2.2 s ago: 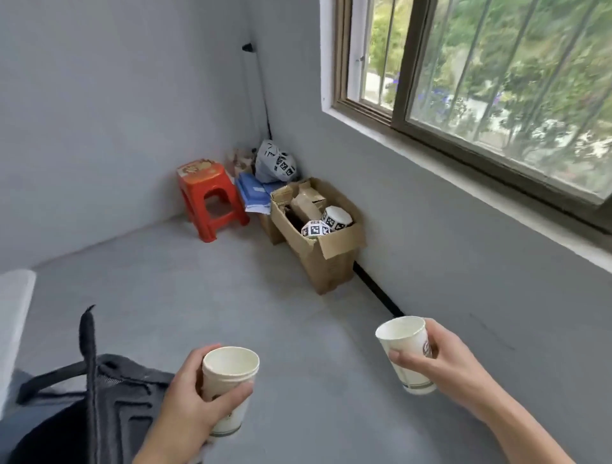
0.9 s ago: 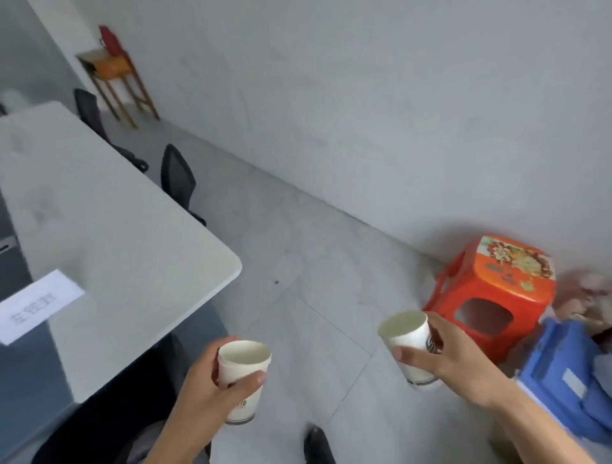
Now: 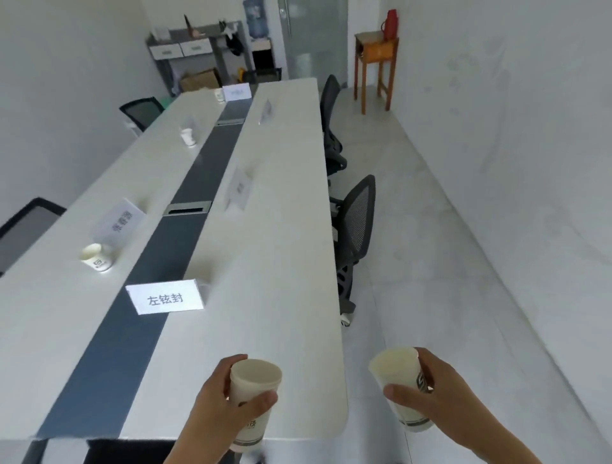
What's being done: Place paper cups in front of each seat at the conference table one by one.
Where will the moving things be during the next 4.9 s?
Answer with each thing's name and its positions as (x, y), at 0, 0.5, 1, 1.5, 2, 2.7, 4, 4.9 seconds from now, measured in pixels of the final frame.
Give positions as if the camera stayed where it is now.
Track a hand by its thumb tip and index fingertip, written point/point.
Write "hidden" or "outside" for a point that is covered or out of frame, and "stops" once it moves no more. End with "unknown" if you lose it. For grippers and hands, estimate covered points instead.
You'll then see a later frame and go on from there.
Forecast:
white paper cup: (404, 387) (281, 296) (218, 267) (219, 271) stops
white paper cup: hidden hidden hidden hidden (245, 287) (432, 285) (498, 103) (365, 82)
white paper cup: (252, 405) (185, 373) (147, 331) (168, 303) (230, 294) (400, 289) (420, 131) (335, 101)
left hand: (276, 411)/(254, 359) (205, 357)/(181, 348) (161, 319)/(147, 316) (184, 298)/(167, 286) (257, 306)/(240, 271) (427, 310)/(420, 275) (429, 129)/(414, 122) (341, 93)/(324, 103)
right hand: (383, 395)/(391, 361) (272, 308)/(274, 285) (210, 278)/(220, 258) (227, 276)/(233, 260) (258, 286)/(263, 286) (456, 289)/(450, 287) (497, 100)/(491, 104) (365, 82)/(358, 86)

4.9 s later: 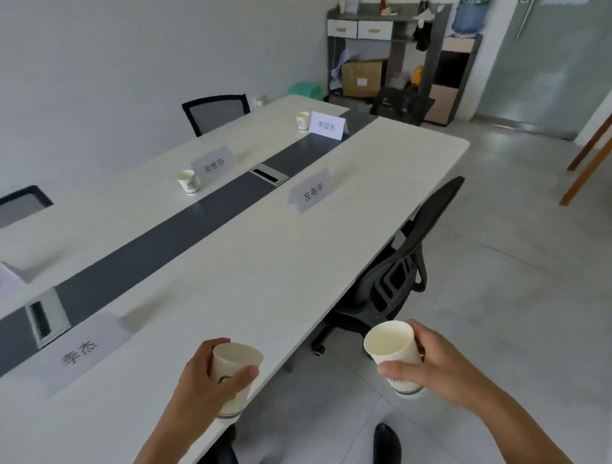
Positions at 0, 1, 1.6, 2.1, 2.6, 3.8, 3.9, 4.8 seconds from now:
white paper cup: (396, 357) (175, 251) (136, 283) stops
white paper cup: (233, 379) (103, 313) (65, 344) (93, 298) (194, 261) outside outside (523, 112)
left hand: (257, 374)/(236, 343) (117, 296)/(96, 299) (78, 326)/(60, 337) (106, 308)/(81, 281) (195, 277)/(182, 255) (484, 183)/(485, 179) (497, 179)/(496, 176) (460, 114)/(451, 118)
right hand: (382, 372)/(382, 337) (165, 259)/(169, 247) (132, 295)/(136, 276) (146, 265)/(148, 261) (213, 251)/(207, 254) (601, 231)/outside (611, 227)/outside (519, 112)/(516, 109)

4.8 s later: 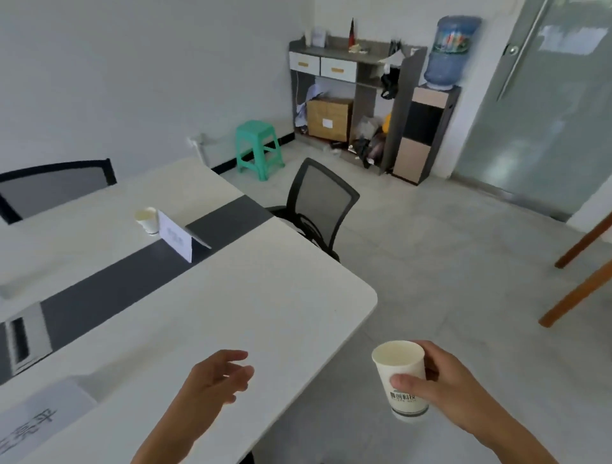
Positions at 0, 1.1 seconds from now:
white paper cup: (403, 379) (179, 281)
left hand: (256, 373)/(252, 361) (223, 436)/(219, 442)
right hand: (390, 385)/(395, 354) (177, 290)/(170, 275)

